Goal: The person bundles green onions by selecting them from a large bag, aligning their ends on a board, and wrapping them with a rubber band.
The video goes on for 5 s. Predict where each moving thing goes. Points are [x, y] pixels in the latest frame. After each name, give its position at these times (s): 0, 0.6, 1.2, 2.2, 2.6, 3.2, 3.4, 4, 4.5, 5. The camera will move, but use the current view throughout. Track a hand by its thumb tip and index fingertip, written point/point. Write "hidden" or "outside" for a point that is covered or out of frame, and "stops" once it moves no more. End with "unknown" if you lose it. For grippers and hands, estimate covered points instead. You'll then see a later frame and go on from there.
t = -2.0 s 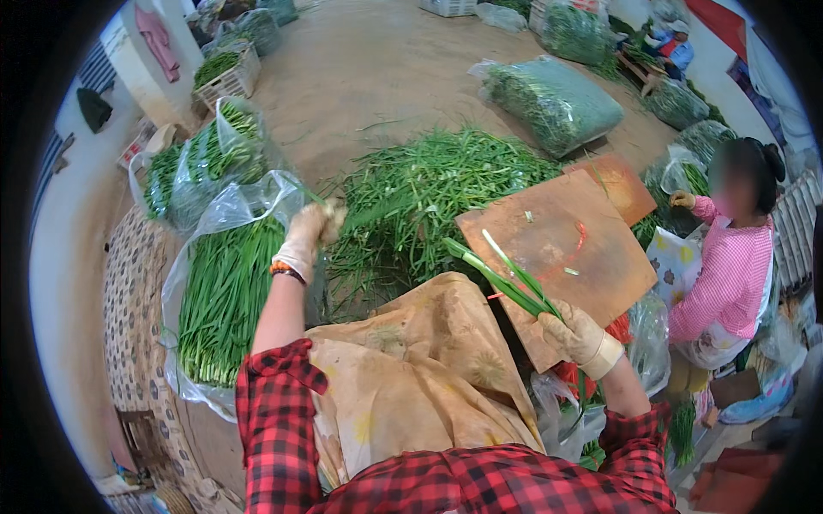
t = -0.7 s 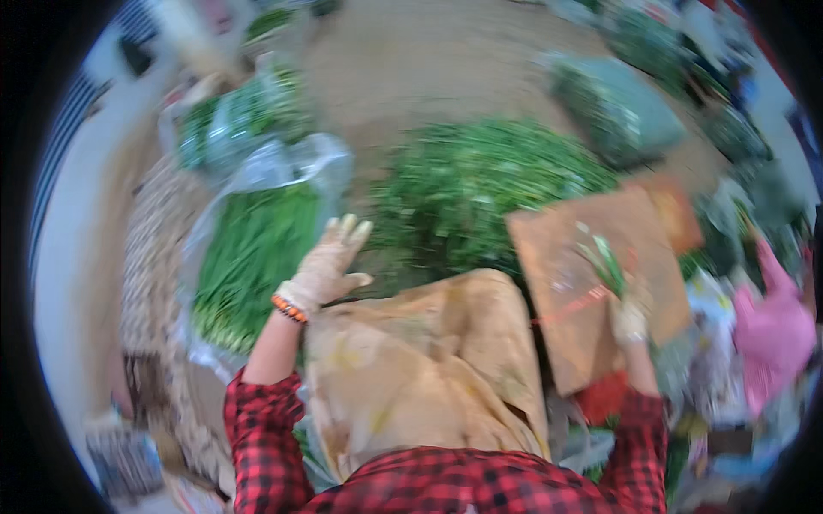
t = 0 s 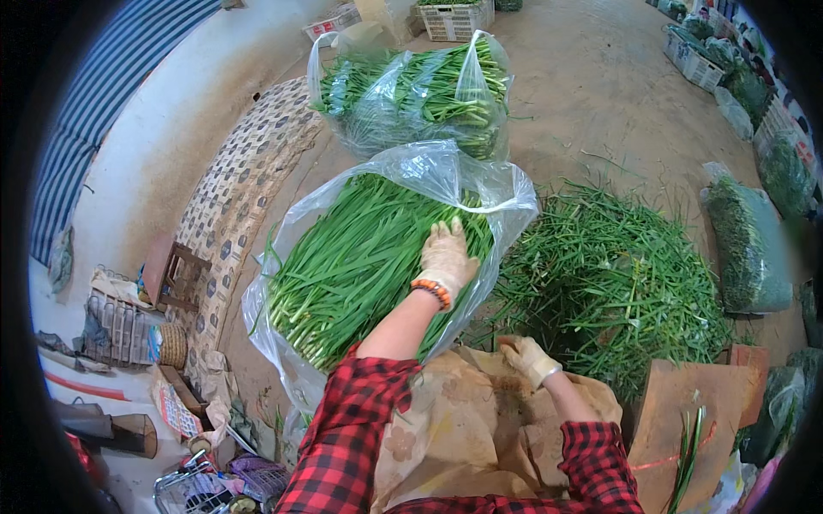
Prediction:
thick bunch of green onions: [444, 263] [448, 242] [404, 254] [377, 273] [346, 296] [98, 286] [447, 444] [491, 409] [500, 427] [545, 297]
left hand: [477, 258]/[455, 219] [495, 229]/[479, 192] [428, 210]/[415, 175] [381, 251]/[347, 203] [341, 266]/[320, 229] [160, 435]/[159, 421] [546, 471]/[595, 161] [538, 365]/[515, 373] [518, 397]/[519, 405] [553, 311]/[523, 268]
right hand: [503, 351]/[503, 344] [505, 363]/[504, 356] [506, 349]/[505, 338] [423, 173]/[414, 182] [327, 203]/[311, 210] [183, 450]/[96, 237] [464, 422]/[454, 339] [520, 348]/[505, 365] [490, 389]/[482, 376] [542, 275]/[561, 270]

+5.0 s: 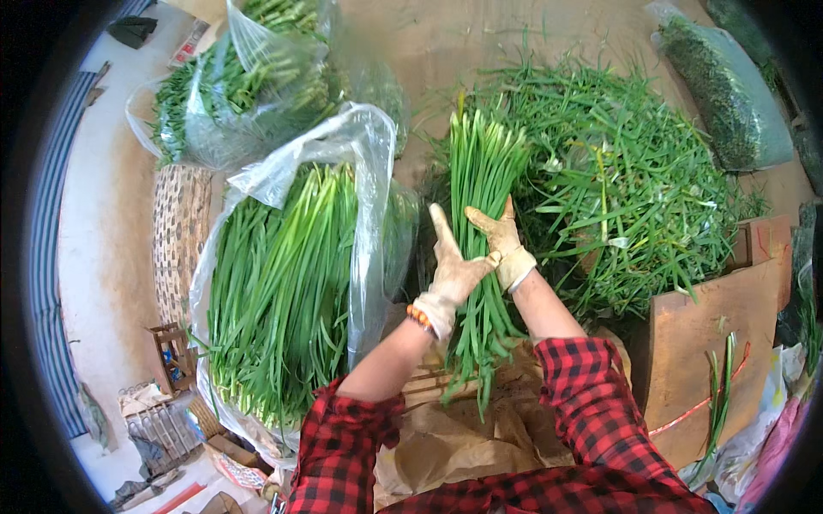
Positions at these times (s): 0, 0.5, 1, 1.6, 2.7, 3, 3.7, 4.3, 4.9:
thick bunch of green onions: [482, 238] [408, 363] [364, 463] [370, 431] [376, 422] [379, 428] [382, 434] [389, 425] [393, 433]
left hand: [496, 258]/[436, 217] [406, 461]/[412, 414] [368, 510]/[368, 493] [367, 493]/[369, 475] [362, 486]/[374, 479] [359, 489]/[374, 484] [371, 487]/[372, 474] [368, 481]/[374, 466] [371, 488]/[374, 472]
right hand: [467, 213]/[495, 191] [538, 268]/[469, 237] [512, 277]/[499, 285] [468, 434]/[475, 407] [597, 332]/[617, 300] [461, 448]/[452, 409] [470, 403]/[472, 380] [491, 413]/[485, 427] [442, 414]/[441, 425]

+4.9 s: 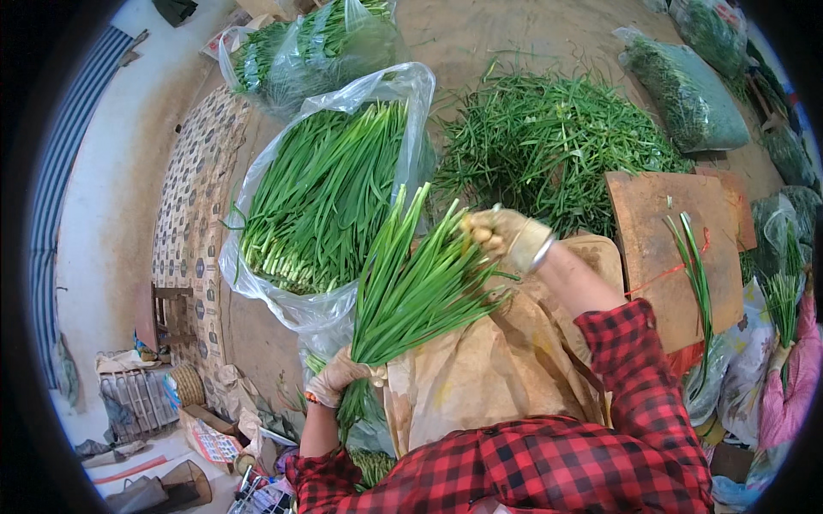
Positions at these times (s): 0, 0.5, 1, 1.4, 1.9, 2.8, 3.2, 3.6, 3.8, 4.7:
thick bunch of green onions: [409, 302] [407, 301] [410, 294] [416, 294] [406, 297] [406, 261] [464, 321] [463, 321] [475, 337] [464, 361]
left hand: [377, 374]/[383, 354] [378, 375]/[380, 353] [373, 373]/[379, 350] [374, 370]/[383, 345] [357, 355]/[366, 327] [324, 331]/[342, 265] [398, 403]/[398, 344] [434, 288]/[457, 276] [451, 322]/[480, 313] unknown
right hand: [466, 215]/[465, 225] [522, 174]/[522, 151] [425, 217]/[428, 211] [550, 126]/[557, 125] [427, 262]/[428, 263] [416, 315]/[391, 324] [471, 267]/[439, 263] [485, 244]/[441, 254] [520, 191]/[472, 211] [503, 344]/[463, 321]

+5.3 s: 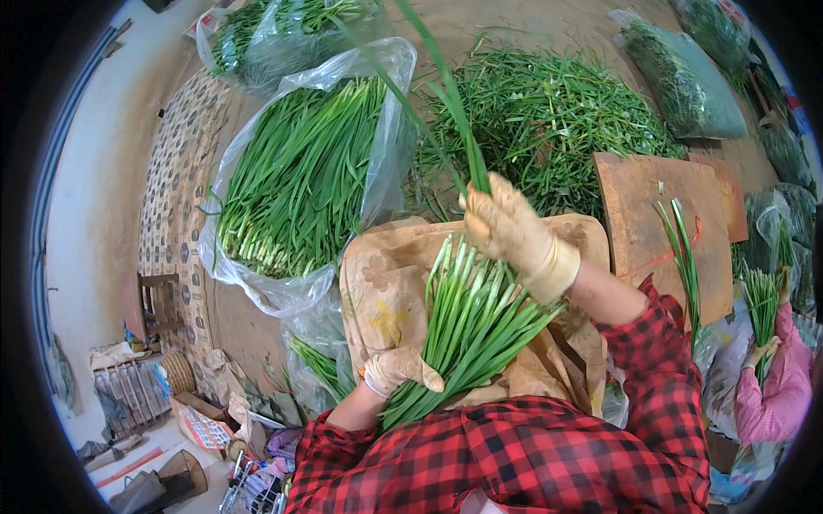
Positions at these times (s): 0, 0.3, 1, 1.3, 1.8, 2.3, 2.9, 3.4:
thick bunch of green onions: [465, 328] [457, 323] [459, 325] [447, 337] [474, 334] [465, 331] [422, 306] [348, 272]
left hand: [447, 391]/[493, 337] [418, 372]/[455, 320] [414, 373]/[447, 321] [415, 358]/[446, 309] [415, 367]/[454, 329] [405, 354]/[449, 323] [347, 313]/[402, 266] [302, 260]/[382, 208]
right hand: [482, 198]/[478, 178] [542, 115]/[547, 80] [547, 117]/[551, 95] [453, 327]/[427, 315] [542, 121]/[544, 108] [566, 91]/[555, 88] [453, 237]/[439, 214] [467, 126]/[447, 143]

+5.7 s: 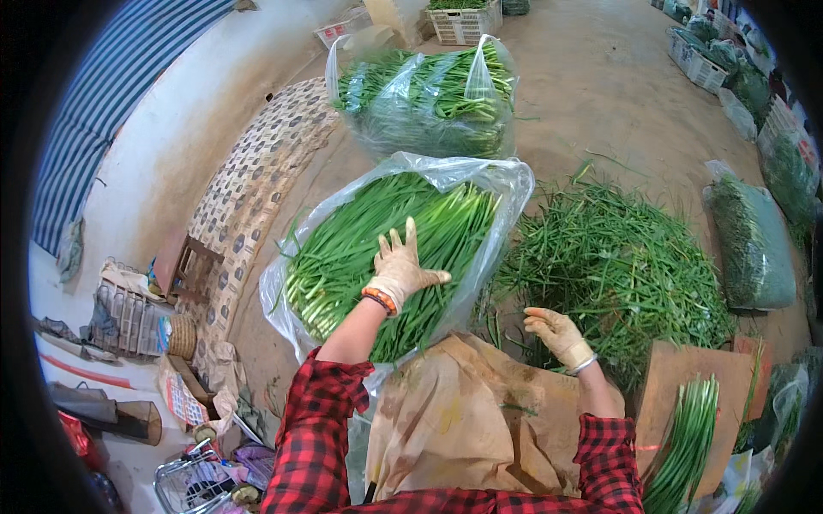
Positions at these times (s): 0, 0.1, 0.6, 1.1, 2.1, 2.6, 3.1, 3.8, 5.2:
bunch of green onions: [437, 251] [437, 251] [427, 235] [435, 297] [272, 362] [429, 445] [465, 443] [491, 362] [420, 385]
left hand: [444, 276]/[409, 218] [443, 279]/[416, 218] [409, 245]/[405, 196] [390, 309]/[421, 258] [280, 415]/[265, 281] [414, 441]/[450, 398] [437, 436]/[492, 411] [502, 386]/[478, 288] [382, 441]/[391, 425]
right hand: [536, 326]/[530, 315] [526, 318]/[519, 310] [525, 314]/[525, 302] [504, 277]/[482, 262] [251, 404]/[266, 290] [471, 443]/[431, 403] [605, 331]/[583, 289] [474, 380]/[483, 341] [533, 365]/[526, 366]

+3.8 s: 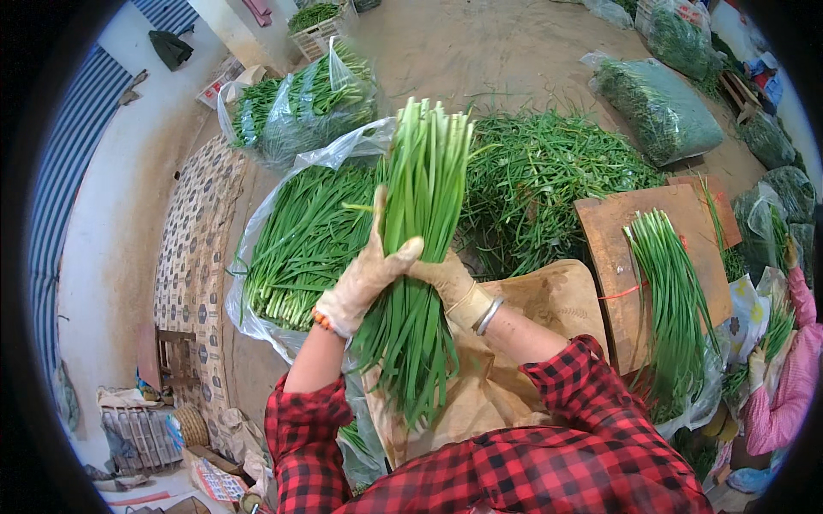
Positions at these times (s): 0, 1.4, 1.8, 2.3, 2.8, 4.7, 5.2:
bunch of green onions: [414, 251] [390, 330] [389, 330] [398, 324] [393, 324] [396, 327] [411, 323]
left hand: [424, 256]/[380, 203] [380, 395]/[382, 378] [379, 394]/[382, 374] [386, 394]/[385, 369] [384, 393]/[385, 368] [388, 393]/[389, 370] [395, 386]/[392, 351]
right hand: [402, 264]/[401, 239] [465, 255]/[464, 263] [485, 230]/[488, 233] [454, 260]/[459, 260] [544, 141]/[539, 138] [512, 159]/[514, 152] [491, 294]/[467, 297]

